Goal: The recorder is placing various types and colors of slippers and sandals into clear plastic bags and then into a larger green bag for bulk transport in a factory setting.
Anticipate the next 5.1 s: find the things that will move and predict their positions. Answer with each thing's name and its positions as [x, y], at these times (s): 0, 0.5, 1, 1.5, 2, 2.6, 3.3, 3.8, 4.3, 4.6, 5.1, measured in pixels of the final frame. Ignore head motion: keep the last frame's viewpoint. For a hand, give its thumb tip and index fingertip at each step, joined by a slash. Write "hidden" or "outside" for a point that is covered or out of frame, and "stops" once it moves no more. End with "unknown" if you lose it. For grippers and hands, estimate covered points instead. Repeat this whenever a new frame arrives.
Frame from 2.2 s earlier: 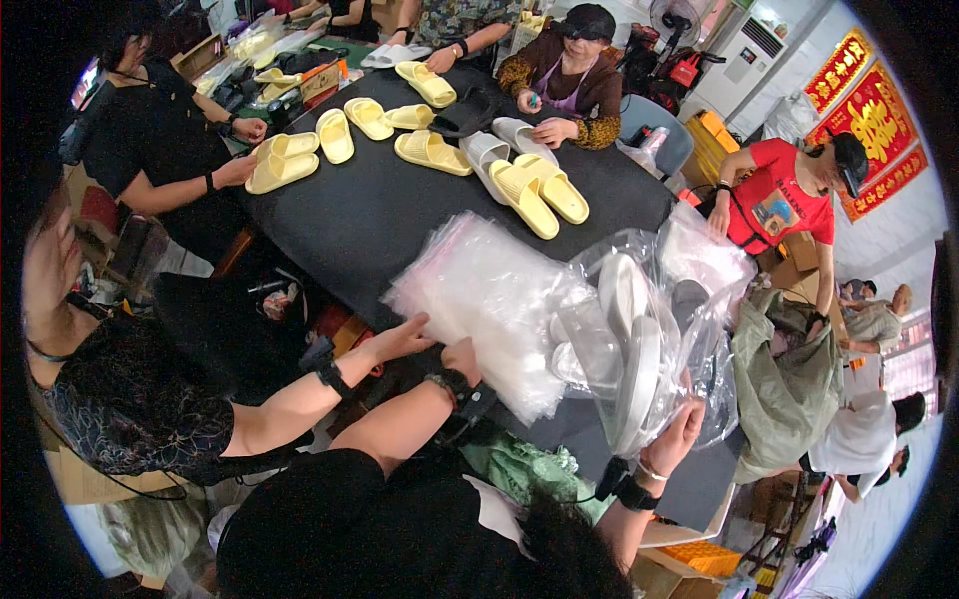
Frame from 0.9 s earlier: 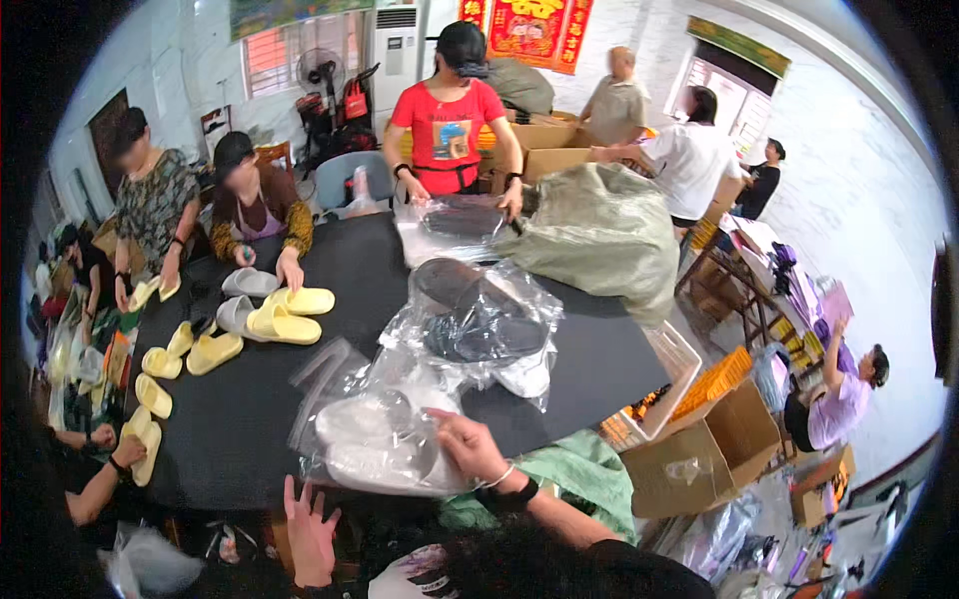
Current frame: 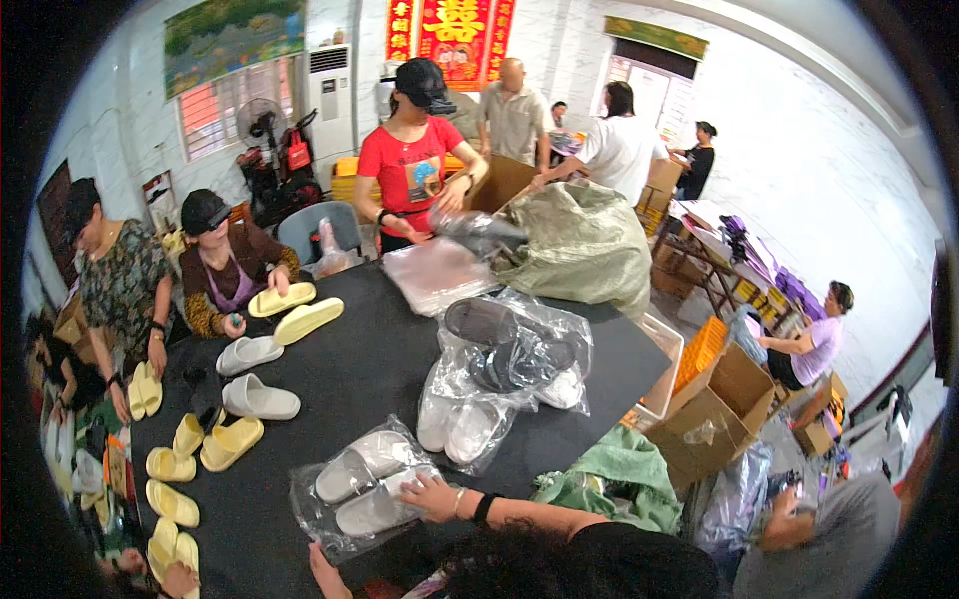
pair of white slippers: [375, 484] [378, 482] [378, 482] [378, 482] [378, 482] [378, 482] [378, 482] [376, 494] [385, 491] [385, 490] [343, 502]
clear plastic bag: [366, 488] [368, 488] [368, 488] [368, 488] [368, 488] [368, 488] [360, 489] [363, 503] [367, 503] [361, 511] [308, 509]
left hand: [323, 544]/[314, 538] [319, 527]/[298, 521] [317, 527]/[304, 520] [316, 526]/[320, 532] [311, 520]/[314, 522] [313, 525]/[316, 527] [310, 537]/[315, 537] [307, 552]/[312, 553] [326, 567]/[319, 573] outside outside
right hand: [422, 517]/[400, 497] [476, 509]/[474, 476] [476, 509]/[476, 479] [471, 505]/[471, 472] [471, 508]/[472, 476] [476, 509]/[477, 476] [467, 478]/[470, 471] [469, 505]/[462, 489] [488, 498]/[479, 486] [488, 490]/[476, 475] [465, 492]/[453, 481]

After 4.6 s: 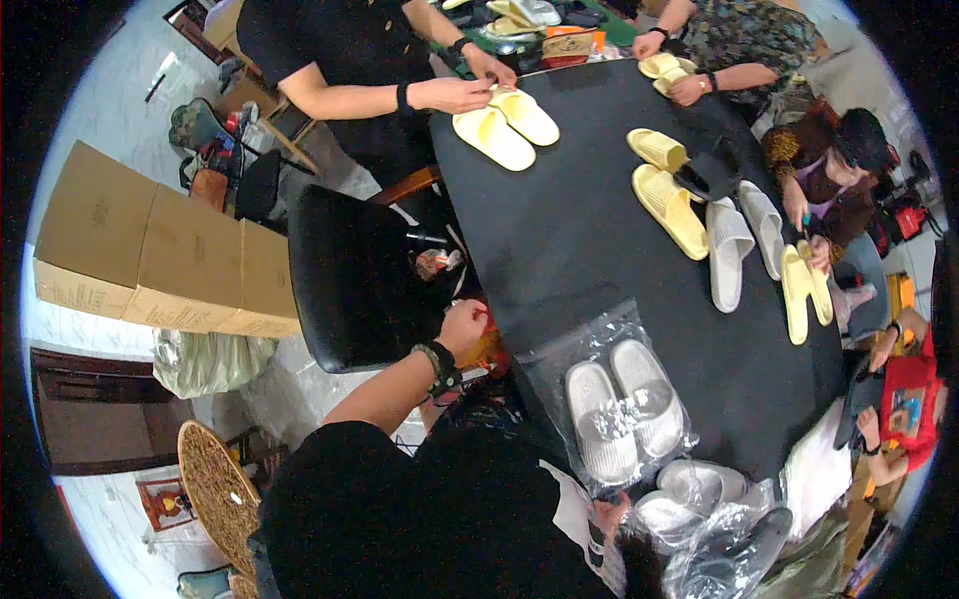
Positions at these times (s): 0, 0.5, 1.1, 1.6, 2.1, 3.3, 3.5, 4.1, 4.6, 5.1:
clear plastic bag: [607, 392] [618, 347] stops
white tissue: hidden hidden [459, 269] [643, 404] [666, 445] [642, 462] [649, 446] [654, 461] outside hidden
left hand: [476, 315]/[474, 309] [471, 277]/[467, 274] [456, 279]/[460, 271] [612, 400]/[634, 394] [659, 444]/[687, 408] [681, 397]/[699, 416] [666, 393]/[693, 398] [643, 436]/[661, 420] [640, 598]/[722, 563] unknown
right hand: [596, 497]/[615, 487] [602, 482]/[617, 470] [635, 459]/[648, 449] [626, 421]/[664, 398] [636, 449]/[682, 447] [643, 479]/[688, 474] [660, 462]/[699, 444] [685, 465]/[704, 462] outside unknown

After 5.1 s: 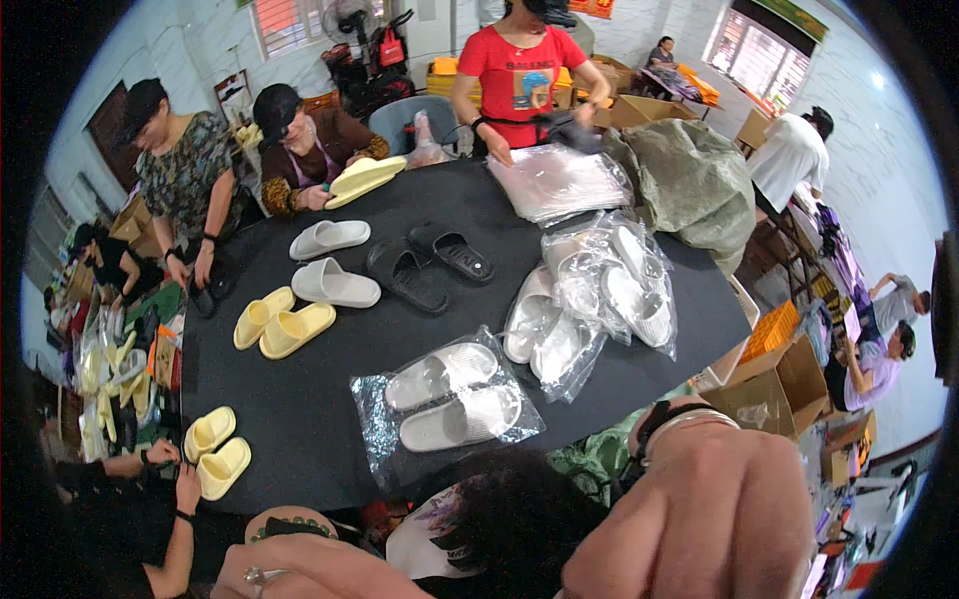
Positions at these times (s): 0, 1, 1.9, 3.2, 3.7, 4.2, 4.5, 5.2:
white tissue: hidden hidden hidden hidden [756, 542] [753, 520] [765, 522] [682, 504]
left hand: outside outside/[323, 596] [313, 556]/[333, 522] [308, 559]/[326, 522] [324, 571]/[341, 522] [349, 537]/[329, 506] [360, 517]/[352, 494] [332, 537]/[342, 499]

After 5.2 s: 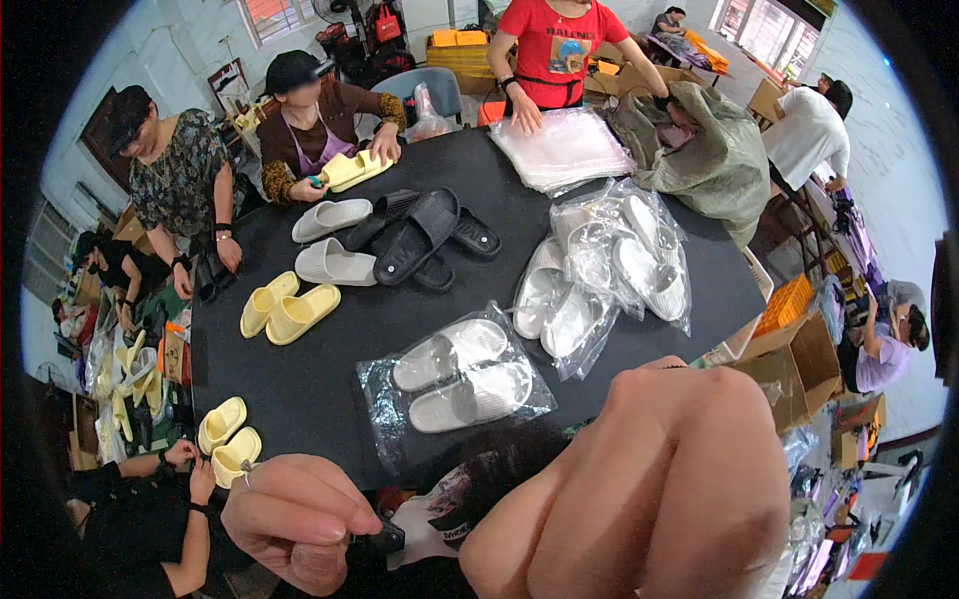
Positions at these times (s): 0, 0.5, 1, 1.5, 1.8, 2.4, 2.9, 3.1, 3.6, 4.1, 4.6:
white tissue: [688, 551] [623, 525] [418, 411] [358, 509] [387, 508] [403, 515] hidden hidden hidden hidden hidden
left hand: [323, 552]/[329, 517] [354, 448]/[367, 435] [422, 426]/[412, 396] [358, 513]/[356, 512] [384, 513]/[387, 514] [408, 515]/[407, 517] [401, 520]/[398, 525] [377, 495]/[377, 500] [337, 423]/[342, 431] [354, 393]/[341, 397] [357, 398]/[347, 404]
right hand: outside [669, 528]/[609, 504] [422, 424]/[405, 411] [456, 426]/[431, 416] [484, 425]/[466, 415] [499, 434]/[489, 421] [498, 437]/[487, 424] [519, 403]/[508, 387] [543, 398]/[553, 372] [527, 398]/[525, 368] [671, 515]/[538, 564]

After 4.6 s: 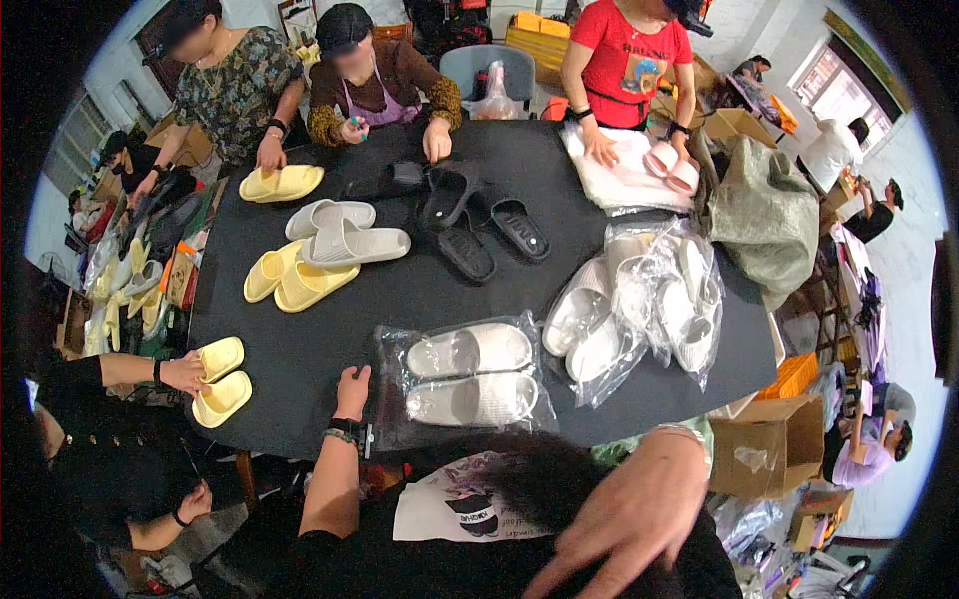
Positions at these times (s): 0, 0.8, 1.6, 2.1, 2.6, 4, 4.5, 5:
pair of white slippers: [470, 374] [470, 374] [470, 374] [470, 374] [470, 374] [313, 409] [428, 373] [429, 395]
left hand: [366, 366]/[353, 368] [389, 353]/[389, 361] [357, 353]/[345, 345] [367, 384]/[391, 392] [397, 414]/[406, 399] [301, 416]/[298, 406] [431, 382]/[428, 373] [427, 396]/[426, 396]
right hand: [688, 598]/outside [523, 347]/[512, 324] [516, 365]/[522, 319] [546, 414]/[525, 344] [547, 408]/[533, 338] [535, 411]/[522, 337] [540, 424]/[538, 358] [541, 425]/[540, 358]

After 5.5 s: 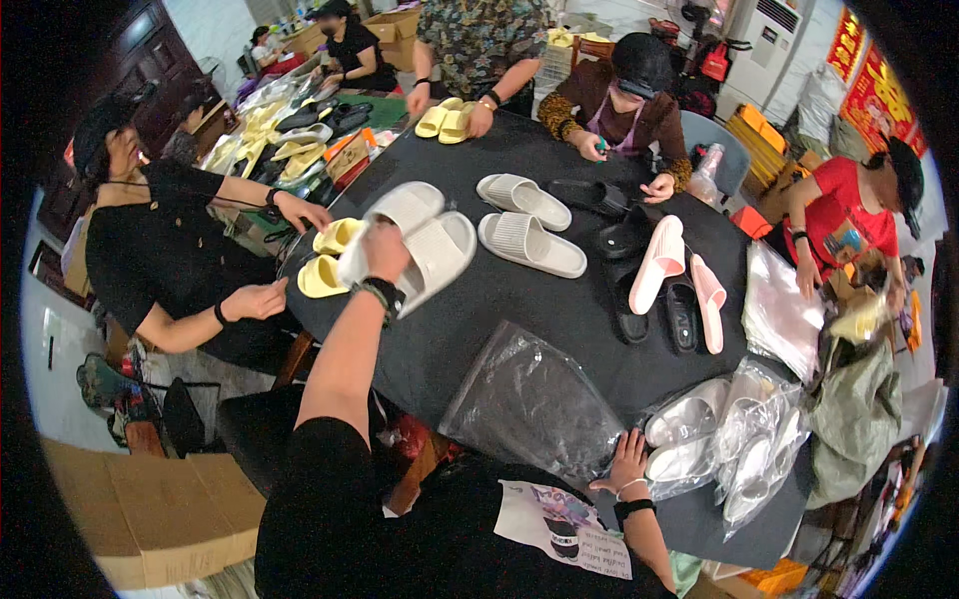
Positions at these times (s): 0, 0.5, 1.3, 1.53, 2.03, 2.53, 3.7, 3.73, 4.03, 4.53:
clear plastic bag: [532, 404] [536, 419] [539, 415] [544, 412] [553, 403] stops
bagged pair of white slippers: [685, 434] [685, 434] [694, 433] [684, 448] [726, 481] [652, 423] [566, 398] stops
left hand: [400, 247]/[397, 242] [492, 344]/[499, 314] [531, 429]/[543, 413] [550, 437]/[561, 426] [592, 411]/[619, 399] [588, 389]/[598, 382] [490, 351]/[490, 337] [495, 344]/[493, 323] [522, 324]/[525, 300] [476, 310]/[480, 326]
right hand: [591, 489]/[630, 433] [607, 462]/[624, 437] [747, 437]/[742, 436] [781, 451]/[775, 446] [803, 490]/[803, 481] [751, 443]/[751, 434] [609, 467]/[631, 447] [610, 469]/[632, 449] [596, 482]/[619, 457] [614, 447]/[638, 415]

